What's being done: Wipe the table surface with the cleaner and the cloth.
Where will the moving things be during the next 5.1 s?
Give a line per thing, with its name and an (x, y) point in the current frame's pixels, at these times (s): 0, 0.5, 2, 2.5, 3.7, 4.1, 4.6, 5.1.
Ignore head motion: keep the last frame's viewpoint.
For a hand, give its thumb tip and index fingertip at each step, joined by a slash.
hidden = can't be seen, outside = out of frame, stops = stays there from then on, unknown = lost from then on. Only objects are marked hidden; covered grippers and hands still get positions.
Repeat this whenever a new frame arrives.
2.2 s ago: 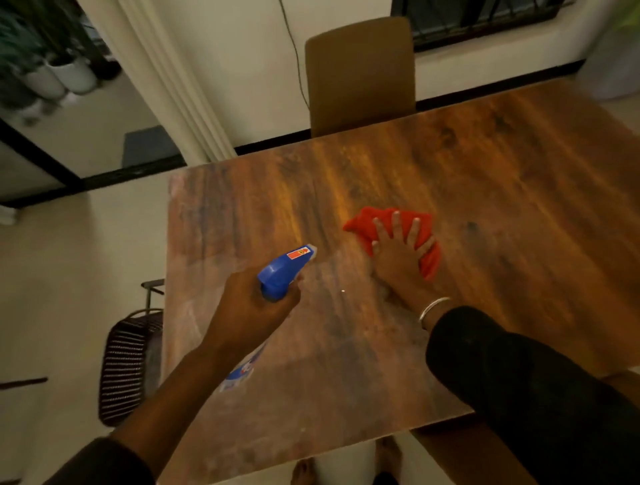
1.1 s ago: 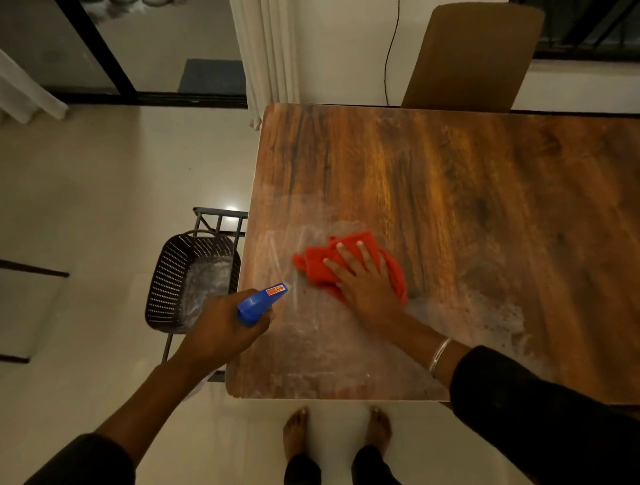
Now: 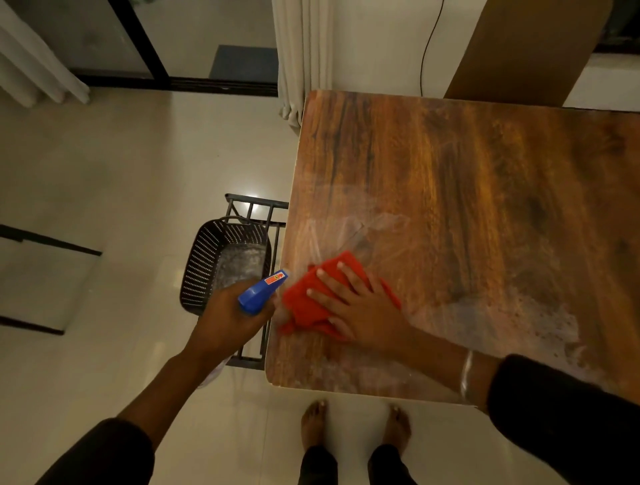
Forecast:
spray bottle with blue nozzle: (257, 297) (233, 279) (255, 209) (261, 208) (299, 218) (343, 259) (372, 319) (409, 333)
red cloth: (333, 296) (304, 368) (373, 178) (320, 137) (426, 206) (475, 267) (430, 336) (407, 366)
left hand: (275, 299)/(264, 300) (251, 282)/(241, 290) (269, 215)/(263, 212) (272, 214)/(271, 214) (313, 225)/(302, 233) (355, 271)/(351, 273) (393, 331)/(382, 331) (431, 347)/(417, 343)
right hand: (329, 318)/(314, 289) (297, 405)/(273, 374) (360, 185)/(362, 162) (304, 143)/(304, 124) (403, 212)/(413, 191) (455, 275)/(466, 246) (406, 346)/(414, 310) (367, 378)/(382, 337)

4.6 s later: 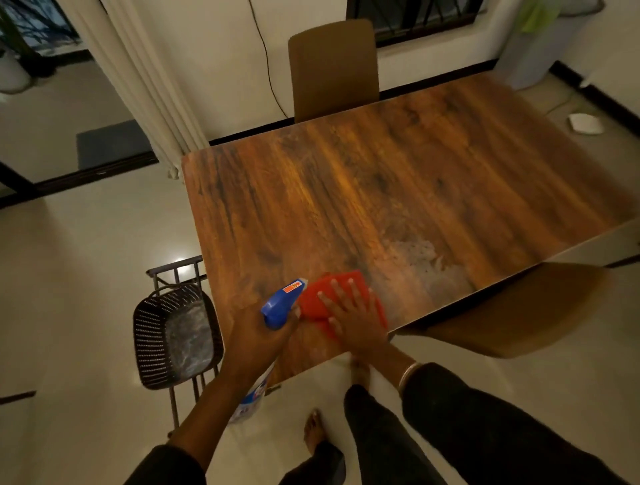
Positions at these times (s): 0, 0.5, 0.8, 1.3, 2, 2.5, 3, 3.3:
spray bottle with blue nozzle: (279, 308) (311, 305) (347, 305) (380, 298) (372, 268) (362, 265) (360, 243) (343, 255)
red cloth: (342, 301) (337, 329) (447, 270) (485, 253) (430, 242) (416, 224) (436, 238) (366, 282)
left hand: (295, 309)/(289, 312) (326, 307)/(321, 309) (362, 313)/(356, 309) (383, 306)/(376, 314) (385, 274)/(383, 269) (368, 269)/(366, 281) (366, 246)/(366, 253) (354, 258)/(349, 269)
right hand: (330, 316)/(325, 289) (313, 353)/(312, 319) (427, 273)/(441, 254) (474, 252)/(480, 238) (411, 248)/(417, 227) (399, 233)/(401, 211) (426, 251)/(422, 228) (341, 299)/(344, 270)

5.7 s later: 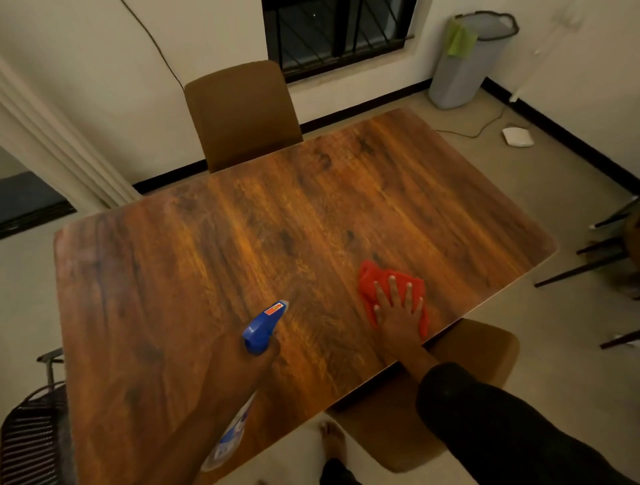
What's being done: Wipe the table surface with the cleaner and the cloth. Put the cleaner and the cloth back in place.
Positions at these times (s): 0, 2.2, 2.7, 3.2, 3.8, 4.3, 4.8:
spray bottle with blue nozzle: (261, 332) hidden outside outside outside stops
red cloth: (393, 294) (128, 318) (5, 368) outside outside outside outside
right hand: (378, 303)/(383, 279) (118, 311)/(114, 287) outside/(8, 342) outside outside outside outside

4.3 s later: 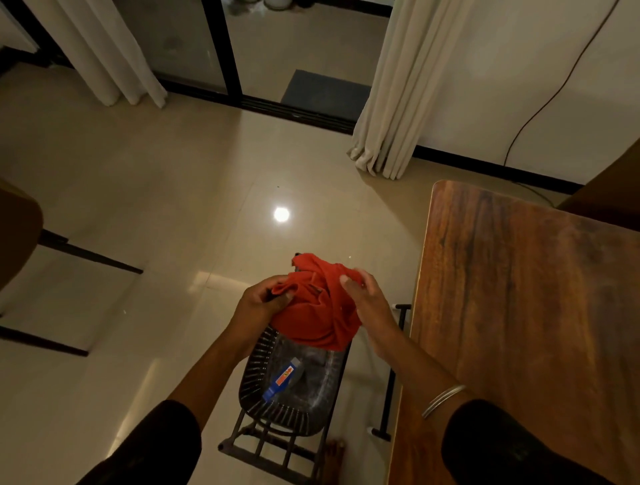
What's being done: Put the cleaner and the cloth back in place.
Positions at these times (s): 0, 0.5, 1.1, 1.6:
red cloth: (316, 303) (307, 294) (301, 293) (304, 306)
left hand: (292, 288)/(298, 276) (300, 290)/(305, 278) (286, 263)/(287, 257) (274, 330)/(285, 295)
right hand: (338, 277)/(354, 267) (338, 270)/(335, 261) (325, 287)/(349, 263) (334, 331)/(325, 306)

